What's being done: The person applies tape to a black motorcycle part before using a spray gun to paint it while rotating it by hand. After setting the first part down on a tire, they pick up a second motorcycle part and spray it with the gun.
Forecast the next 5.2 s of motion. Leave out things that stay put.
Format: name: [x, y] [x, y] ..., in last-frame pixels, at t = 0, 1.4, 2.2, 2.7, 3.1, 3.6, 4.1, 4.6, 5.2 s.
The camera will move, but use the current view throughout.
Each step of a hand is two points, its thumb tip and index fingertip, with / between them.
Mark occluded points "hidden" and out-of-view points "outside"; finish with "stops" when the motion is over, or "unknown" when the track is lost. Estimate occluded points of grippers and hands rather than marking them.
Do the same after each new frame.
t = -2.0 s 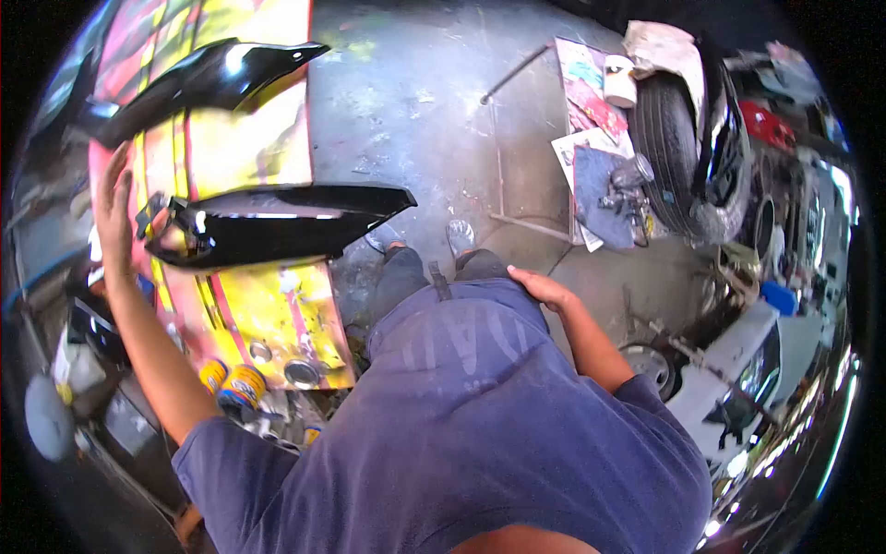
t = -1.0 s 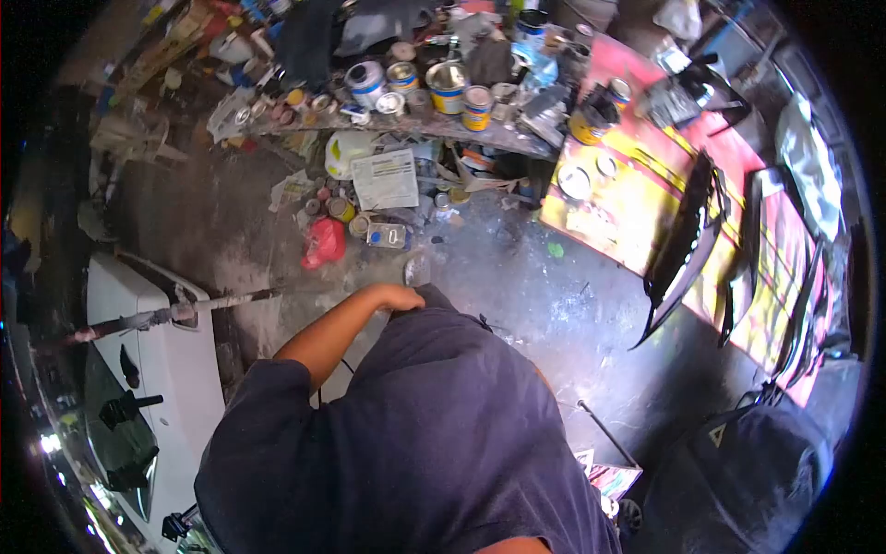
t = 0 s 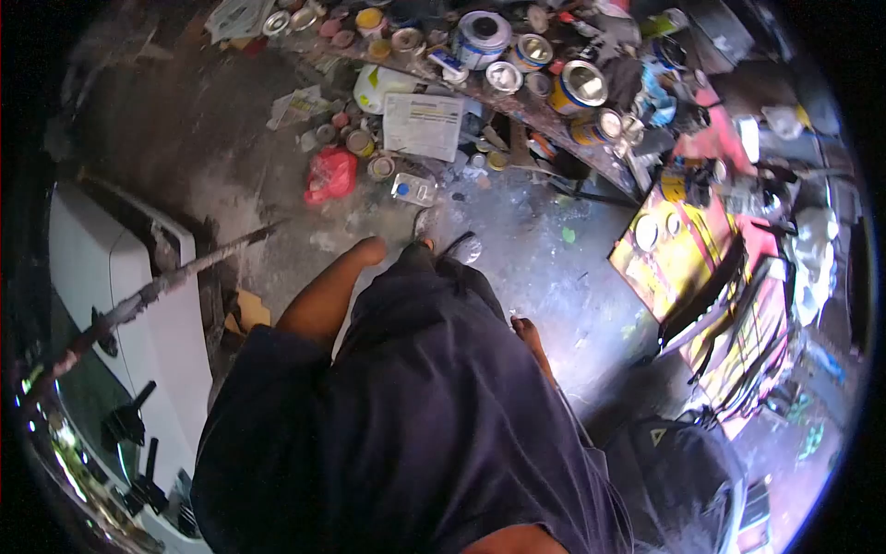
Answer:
roll of masking tape: hidden [422, 190] [569, 257] [571, 264] [580, 275] [576, 300] [590, 289] [617, 305] [641, 343]
left hand: [380, 259]/[376, 258] [403, 194]/[412, 176] [581, 268]/[607, 253] [572, 250]/[578, 242] [582, 280]/[590, 278] [564, 315]/[600, 297] [566, 296]/[575, 281] [596, 308]/[603, 303] [633, 324]/[633, 326]
right hand: [512, 315]/[512, 323] [428, 220]/[445, 201] [553, 313]/[573, 294] [568, 352]/[573, 329] [584, 360]/[590, 336] [597, 338]/[614, 304] [581, 339]/[598, 319] [604, 351]/[626, 332] [637, 363]/[646, 355]

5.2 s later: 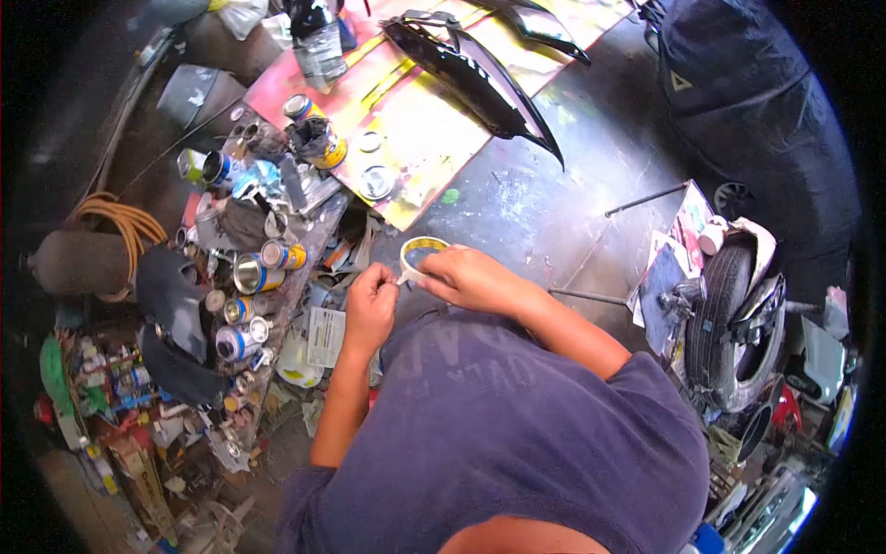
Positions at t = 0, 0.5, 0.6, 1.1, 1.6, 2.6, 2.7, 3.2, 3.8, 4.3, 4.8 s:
roll of masking tape: [425, 259] [413, 210] [427, 190] [413, 172] stops
small piece of masking tape: hidden [371, 199] [330, 179] [381, 159] [548, 173] [584, 170] [585, 166] [570, 142] [560, 140] stops
left hand: [391, 287]/[391, 289] [348, 199]/[345, 199] [317, 176]/[314, 179] [369, 159]/[368, 158] [528, 170]/[534, 173] [575, 171]/[577, 170] [575, 169]/[577, 167] [569, 164]/[558, 156] [569, 155]/[558, 153] stops
right hand: [429, 287]/[424, 268] [410, 219]/[409, 202] [409, 204]/[414, 188] [388, 180]/[397, 161] [560, 170]/[556, 171] [588, 168]/[585, 170] [588, 165]/[586, 166] [575, 146]/[577, 144] [567, 144]/[568, 141] stops

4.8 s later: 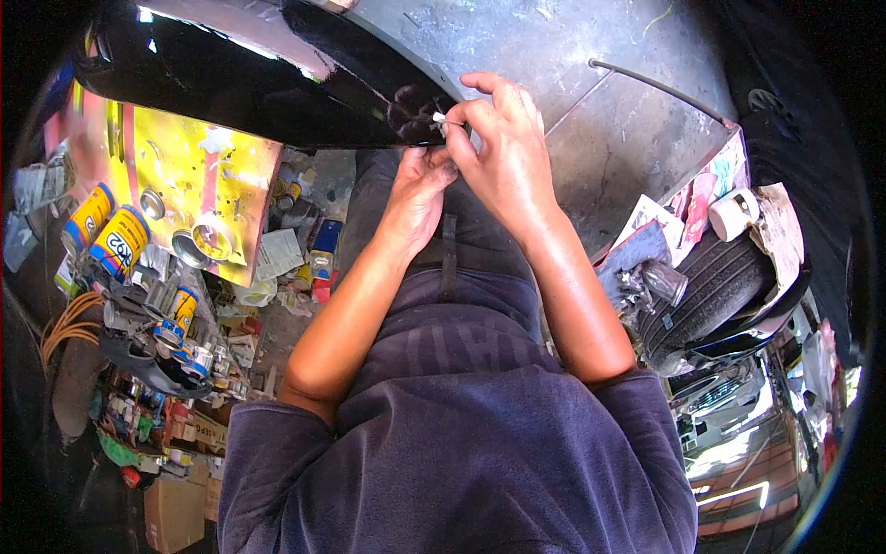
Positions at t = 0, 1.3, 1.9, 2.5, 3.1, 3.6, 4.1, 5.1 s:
small piece of masking tape: [440, 118] [456, 118] [448, 122] [445, 118] [444, 119] [443, 119] [441, 120] [500, 192]
left hand: [455, 162]/[447, 124] [458, 170]/[450, 128] [459, 171]/[451, 130] [460, 168]/[449, 125] [454, 167]/[452, 136] [456, 169]/[454, 138] [450, 169]/[450, 144] [482, 203]/[490, 187]

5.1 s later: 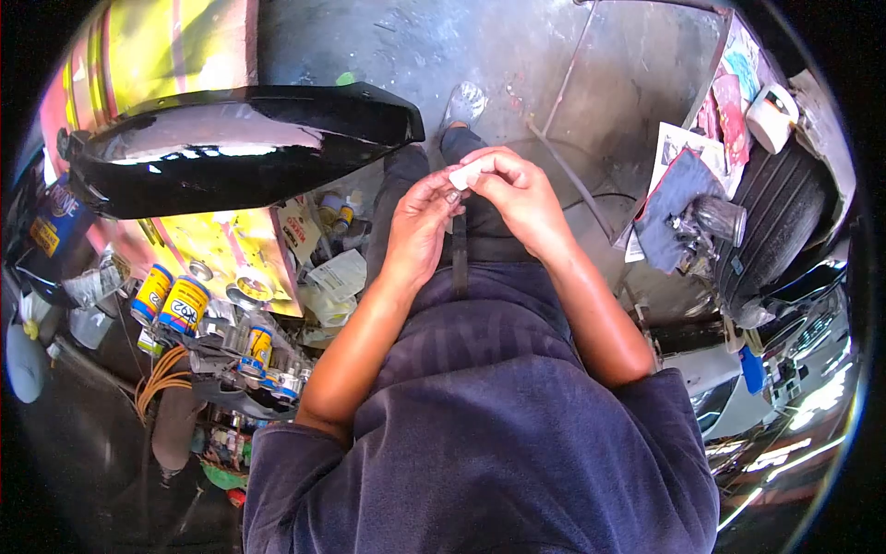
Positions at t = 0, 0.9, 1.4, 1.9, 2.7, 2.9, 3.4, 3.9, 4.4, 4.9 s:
small piece of masking tape: [465, 176] [462, 162] [374, 130] [367, 136] [372, 136] [379, 137] [369, 137] [366, 136] [408, 120] [529, 122]
left hand: [451, 193]/[456, 174] [445, 178]/[443, 167] [407, 172]/[381, 136] [397, 169]/[384, 130] [398, 172]/[390, 133] [401, 174]/[394, 135] [400, 174]/[398, 140] [399, 173]/[397, 139] [415, 183]/[401, 147] [443, 224]/[432, 197]
right hand: [474, 175]/[464, 174] [463, 166]/[460, 156] [385, 132]/[383, 123] [381, 138]/[381, 127] [386, 140]/[388, 129] [393, 144]/[395, 132] [384, 139]/[384, 131] [383, 138]/[381, 130] [413, 128]/[415, 117] [534, 129]/[544, 101]

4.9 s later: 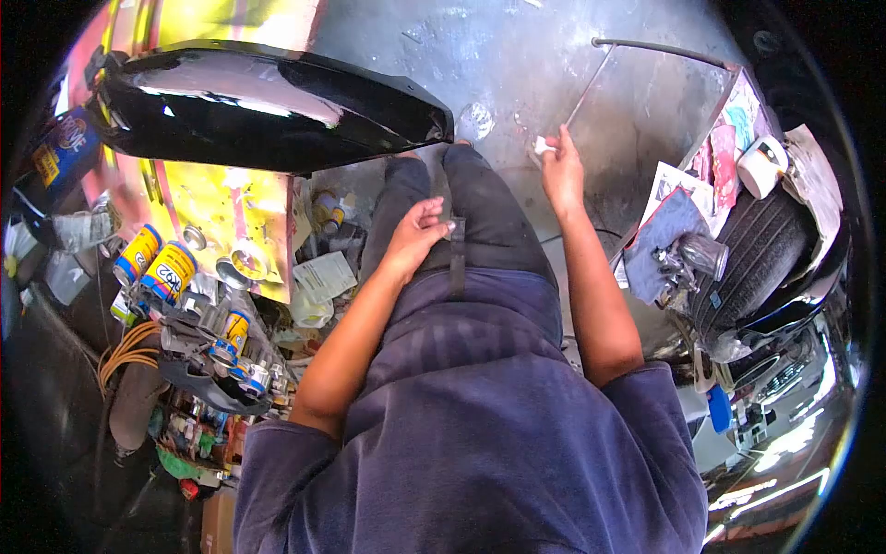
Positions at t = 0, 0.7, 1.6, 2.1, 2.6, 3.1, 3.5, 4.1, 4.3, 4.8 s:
small piece of masking tape: [543, 145] [584, 249] hidden hidden hidden hidden hidden hidden hidden hidden
metal paint spray gun: [681, 260] [681, 260] [681, 260] [684, 265] [687, 326] [673, 242] [623, 256] [636, 241] [677, 260] [697, 279]
left hand: [450, 227]/[443, 201] [400, 284]/[395, 260] [446, 278]/[435, 256] [478, 276]/[467, 253] [621, 348]/[625, 335] [618, 309]/[620, 309] [594, 328]/[603, 325] [592, 328]/[603, 319] [617, 339]/[621, 335] [633, 354]/[633, 345]
right hand: [546, 152]/[559, 129] [572, 248]/[612, 230] [586, 295]/[607, 283] [675, 286]/[683, 279] [667, 342]/[663, 324] [647, 270]/[626, 276] [612, 309]/[582, 313] [612, 293]/[584, 290] [649, 303]/[625, 295] [674, 322]/[653, 310]

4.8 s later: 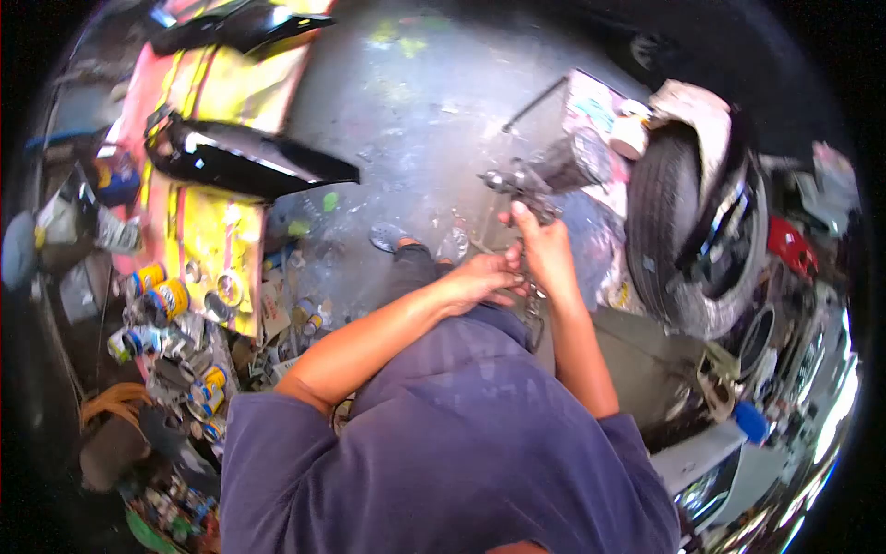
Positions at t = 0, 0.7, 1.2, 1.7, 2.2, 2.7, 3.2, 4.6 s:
glossy black motorcycle side fairing: [242, 159] [242, 159] [239, 157] [270, 154] [269, 155] [283, 129] outside [740, 333]
metal paint spray gun: [533, 184] [591, 227] [598, 222] stops
left hand: [521, 277]/[525, 279] [400, 301]/[407, 272] [120, 174]/[124, 157] [160, 121]/[163, 100] [159, 120]/[165, 108] [129, 93]/[139, 70] [216, 147]/[239, 52] [737, 373]/[739, 360]
right hand: [515, 209]/[509, 223] [587, 232]/[585, 230] [601, 256]/[621, 256] [488, 372]/[514, 372] [462, 374]/[487, 371] [468, 387]/[491, 386] [455, 436]/[466, 436] [561, 436]/[564, 440]

